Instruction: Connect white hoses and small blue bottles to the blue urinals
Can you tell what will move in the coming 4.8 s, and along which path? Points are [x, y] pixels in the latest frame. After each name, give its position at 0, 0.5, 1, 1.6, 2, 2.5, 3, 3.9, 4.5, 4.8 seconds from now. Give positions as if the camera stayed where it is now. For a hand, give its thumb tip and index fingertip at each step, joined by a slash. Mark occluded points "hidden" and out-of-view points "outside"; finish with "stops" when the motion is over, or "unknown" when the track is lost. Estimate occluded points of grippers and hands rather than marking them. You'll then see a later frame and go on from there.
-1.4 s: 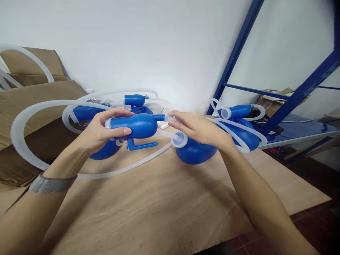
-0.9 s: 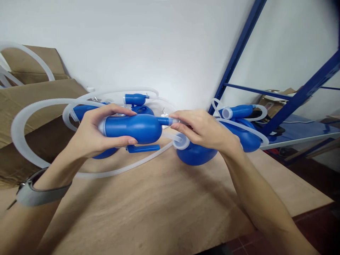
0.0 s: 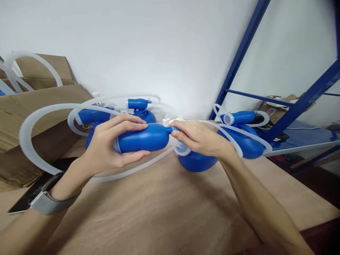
small blue bottle with handle: [143, 138] [133, 129] [132, 131] [138, 134] [133, 127] [125, 114] [126, 117] [126, 118] [130, 121] [130, 123]
white corrugated hose: [229, 137] [227, 136] [218, 132] [223, 128] [231, 138] [210, 104] [218, 110] [221, 113] [223, 122] [223, 122]
small metal hose clamp: hidden hidden hidden hidden hidden [176, 101] [166, 103] [169, 105] [162, 111] [160, 113]
left hand: [149, 151]/[147, 131] [137, 135]/[133, 119] [136, 139]/[129, 120] [145, 147]/[135, 125] [138, 134]/[131, 117] [124, 117]/[116, 108] [126, 119]/[119, 110] [127, 121]/[119, 109] [131, 126]/[124, 113] [132, 127]/[126, 113]
right hand: [169, 131]/[166, 133] [169, 130]/[170, 130] [168, 127]/[162, 122] [171, 127]/[167, 126] [169, 129]/[164, 119] [170, 108]/[164, 107] [161, 104]/[158, 116] [162, 104]/[158, 118] [155, 115]/[161, 127] [153, 116]/[161, 130]

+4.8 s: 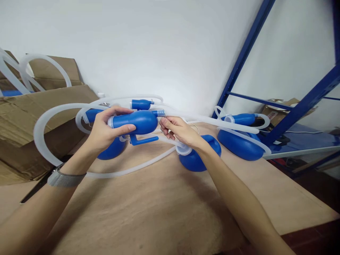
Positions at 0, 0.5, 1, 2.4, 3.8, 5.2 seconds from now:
small blue bottle with handle: [135, 123] [136, 123] [136, 124] [134, 123] [136, 123] [147, 128]
blue urinal jug: [199, 154] [199, 154] [199, 154] [199, 154] [199, 154] [173, 160]
white corrugated hose: [223, 124] [224, 129] [223, 131] [224, 124] [229, 119] [223, 120]
small metal hose clamp: [164, 114] [163, 116] [162, 116] [156, 115] [159, 114] [167, 118]
left hand: [137, 126]/[132, 113] [139, 131]/[132, 115] [140, 133]/[132, 116] [134, 128]/[129, 115] [136, 124]/[131, 115] [153, 130]/[144, 120]
right hand: [158, 117]/[164, 130] [157, 118]/[166, 130] [154, 115]/[167, 129] [155, 117]/[158, 131] [158, 118]/[157, 114] [181, 150]/[174, 139]

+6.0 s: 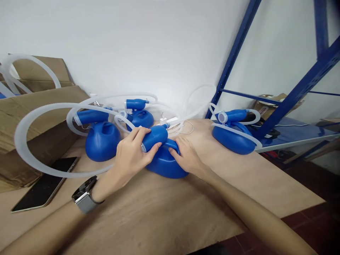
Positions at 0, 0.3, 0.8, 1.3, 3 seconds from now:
small blue bottle with handle: [155, 137] [155, 138] [195, 119] [283, 68] [196, 110]
blue urinal jug: [167, 161] [160, 177] [190, 159] [243, 130] [195, 126]
white corrugated hose: [202, 89] [197, 93] [228, 86] [177, 40] [180, 68]
white corrugated hose: [245, 135] [245, 135] [245, 135] hidden [236, 131]
left hand: [158, 141]/[151, 132] [157, 140]/[152, 138] [149, 137]/[144, 111] [148, 139]/[148, 130] [147, 160]/[149, 147]
right hand: [170, 147]/[171, 147] [164, 161]/[163, 158] [200, 143]/[201, 143] [256, 113]/[260, 112] [234, 135]/[241, 125]

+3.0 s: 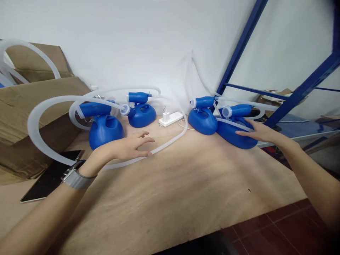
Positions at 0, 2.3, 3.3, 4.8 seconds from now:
blue urinal jug: [237, 132] [186, 159] [173, 156] [173, 161]
small blue bottle with handle: [239, 111] [196, 137] [173, 138] [172, 139]
white corrugated hose: [239, 126] [165, 175] [165, 175] [163, 182]
round translucent white lid: [227, 112] [206, 149] [181, 148] [180, 148]
left hand: [153, 154]/[153, 141] [126, 147]/[129, 138] [155, 152]/[150, 141] [153, 142]/[153, 131]
right hand: [237, 130]/[245, 121] [197, 147]/[199, 145] [167, 137]/[154, 119] [165, 129]/[158, 129]

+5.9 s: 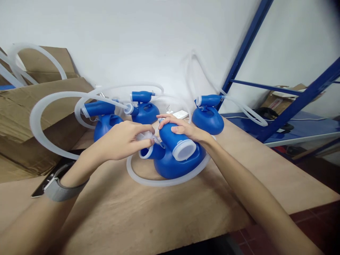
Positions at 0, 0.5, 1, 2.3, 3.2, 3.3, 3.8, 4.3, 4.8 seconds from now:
small blue bottle with handle: [175, 140] [175, 139] [176, 140] [185, 144] [194, 142] [194, 142] [199, 139] [203, 123] [182, 121]
white corrugated hose: [162, 183] [161, 185] [160, 192] [158, 187] [154, 190] [154, 190] [153, 176] [159, 170] [165, 170]
round translucent white lid: [184, 150] [185, 150] [185, 151] [196, 158] [208, 152] [208, 152] [214, 150] [216, 133] [172, 128]
left hand: [156, 138]/[154, 139] [150, 142]/[152, 131] [151, 130]/[159, 133] [165, 135]/[156, 129] [172, 129]/[164, 125] [171, 128]/[163, 125] [147, 135]/[153, 126] [154, 135]/[165, 128] [177, 133]/[160, 140]
right hand: [168, 130]/[159, 130] [169, 130]/[160, 130] [168, 131]/[160, 130] [177, 125]/[171, 131] [184, 122]/[177, 131] [183, 122]/[177, 130] [175, 112]/[186, 121] [185, 92]/[193, 108] [186, 98]/[190, 110]

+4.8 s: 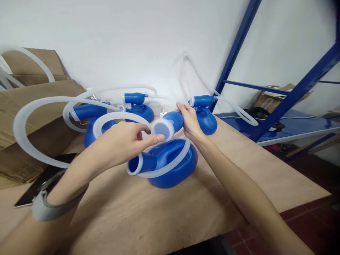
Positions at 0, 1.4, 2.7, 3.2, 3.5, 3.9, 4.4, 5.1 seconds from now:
small blue bottle with handle: [171, 123] [160, 131] [183, 120] [171, 120] [182, 109] [208, 92] [223, 84] [195, 93]
white corrugated hose: [154, 174] [149, 164] [156, 162] [159, 168] [158, 168] [158, 165] [165, 167] [158, 162]
round translucent white lid: [162, 130] [148, 132] [127, 132] [125, 138] [124, 141] [122, 145] hidden hidden
left hand: [165, 135]/[149, 143] [155, 132]/[157, 124] [130, 130]/[132, 129] unknown
right hand: [175, 99]/[181, 112] [155, 143]/[153, 126] [179, 134]/[171, 115] [169, 129]/[167, 116] [174, 117]/[175, 106] [199, 89]/[206, 78] [216, 82]/[229, 73] [191, 87]/[194, 84]

